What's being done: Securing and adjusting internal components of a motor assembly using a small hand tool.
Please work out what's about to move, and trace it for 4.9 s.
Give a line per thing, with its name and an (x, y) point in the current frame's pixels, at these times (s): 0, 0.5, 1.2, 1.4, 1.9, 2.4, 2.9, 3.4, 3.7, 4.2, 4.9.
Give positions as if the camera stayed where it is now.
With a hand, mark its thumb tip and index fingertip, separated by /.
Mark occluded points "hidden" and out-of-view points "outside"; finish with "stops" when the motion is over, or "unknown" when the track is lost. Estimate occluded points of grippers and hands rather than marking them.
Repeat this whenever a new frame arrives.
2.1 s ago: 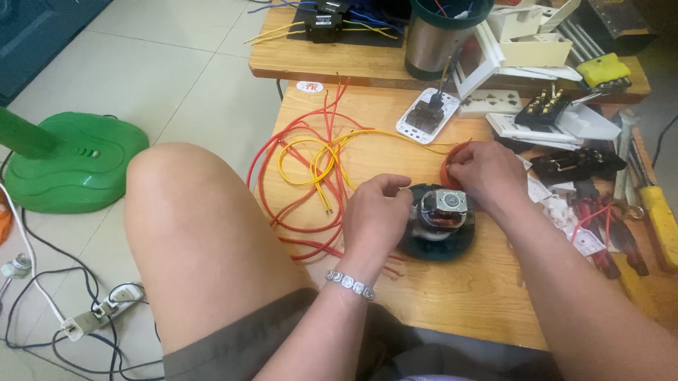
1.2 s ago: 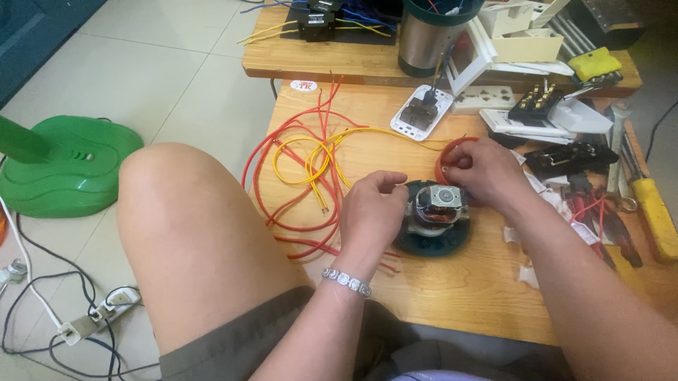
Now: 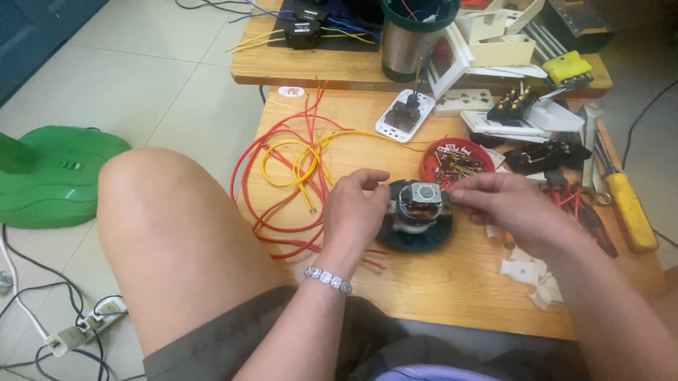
small dark screw: hidden hidden hidden hidden hidden hidden (481, 186) (453, 197) stops
left hand: (381, 190)/(385, 180) (380, 189)/(383, 180) (379, 189)/(383, 179) (383, 188)/(384, 176) (385, 184)/(386, 174) (382, 183)/(387, 177) (412, 222)/(417, 175) (425, 230)/(422, 184) stops
right hand: (459, 196)/(450, 194) (458, 201)/(452, 199) (473, 181)/(473, 178) (457, 177)/(454, 170) (448, 172)/(445, 164) (484, 153)/(481, 153) (497, 190)/(486, 179) (465, 212)/(459, 196) (458, 215)/(455, 201) stops

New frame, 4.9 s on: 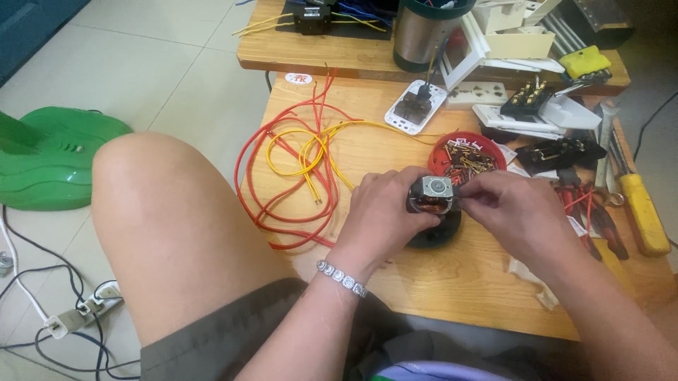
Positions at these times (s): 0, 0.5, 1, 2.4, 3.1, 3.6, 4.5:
right hand: (468, 210)/(461, 197) (466, 211)/(459, 197) (465, 213)/(462, 201) (475, 203)/(474, 189) (469, 198)/(468, 199) (463, 203)/(462, 200) (467, 211)/(458, 194)

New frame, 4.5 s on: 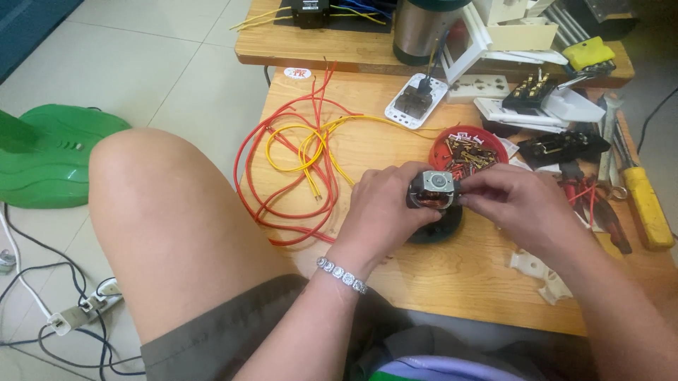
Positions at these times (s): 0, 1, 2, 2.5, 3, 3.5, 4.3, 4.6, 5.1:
small dark screw: (458, 190) (459, 192) (457, 192) (456, 192) (457, 192) (472, 174) hidden hidden hidden
left hand: (430, 218)/(430, 174) (432, 219)/(430, 175) (431, 219)/(430, 175) (431, 220)/(429, 175) (432, 220)/(430, 176) (443, 220)/(428, 176) stops
right hand: (469, 207)/(459, 189) (468, 209)/(460, 196) (466, 206)/(459, 193) (465, 205)/(458, 194) (464, 202)/(461, 195) (483, 173)/(480, 166) (464, 162)/(462, 155) (466, 165)/(464, 162) (464, 171)/(459, 168)

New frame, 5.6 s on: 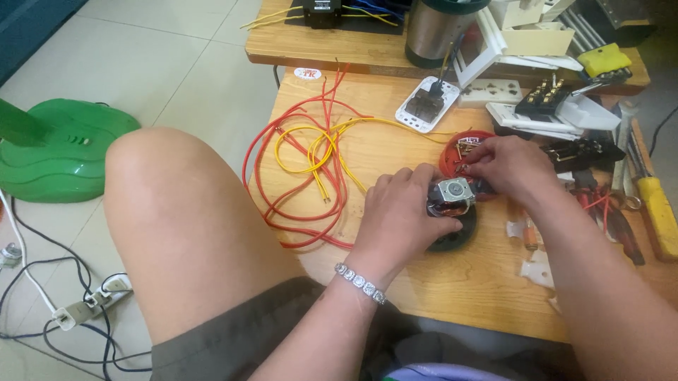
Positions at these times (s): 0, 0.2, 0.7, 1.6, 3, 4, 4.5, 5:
left hand: (452, 226)/(437, 182) (452, 226)/(437, 183) (460, 231)/(437, 186) (448, 157)/(444, 152) (402, 203)/(400, 195) (400, 207)/(390, 192) (391, 195)/(386, 180) (387, 185)/(383, 173)
right hand: (471, 174)/(467, 168) (465, 175)/(465, 172) (467, 175)/(468, 170) (454, 165)/(463, 145) (478, 170)/(474, 163) (468, 158)/(470, 154) (447, 171)/(449, 168) (482, 151)/(483, 144)

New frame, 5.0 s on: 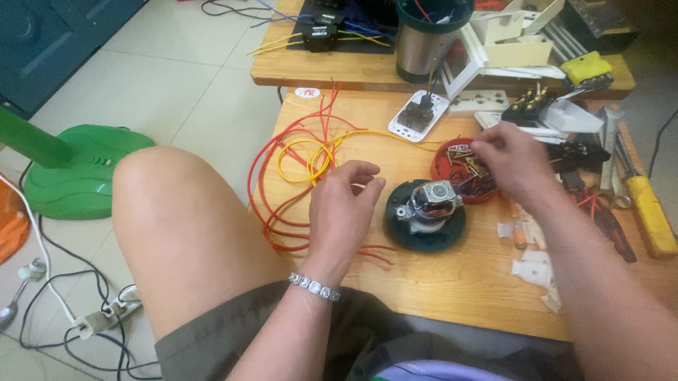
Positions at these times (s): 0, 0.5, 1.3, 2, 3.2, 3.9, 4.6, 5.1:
small metal screw: (471, 147) (446, 151) (404, 208) (406, 204) stops
left hand: (380, 183)/(377, 173) (442, 169)/(443, 145) (399, 210)/(398, 204) (401, 206)/(402, 208) (403, 212)/(407, 208) (408, 215)/(408, 203) (407, 218)/(412, 204) (406, 216)/(414, 205)
right hand: (475, 151)/(475, 144) (461, 155)/(453, 141) (477, 144)/(470, 139) (481, 145)/(474, 137) (478, 148)/(474, 138) (476, 152)/(470, 144) stops

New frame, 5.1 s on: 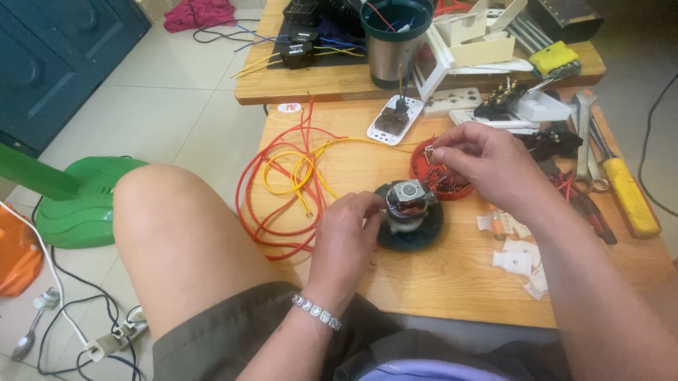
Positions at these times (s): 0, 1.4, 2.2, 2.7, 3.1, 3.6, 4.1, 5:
right hand: (438, 156)/(439, 148) (438, 168)/(436, 158) (438, 172)/(436, 167) (438, 172)/(436, 164) (438, 173)/(436, 166) stops

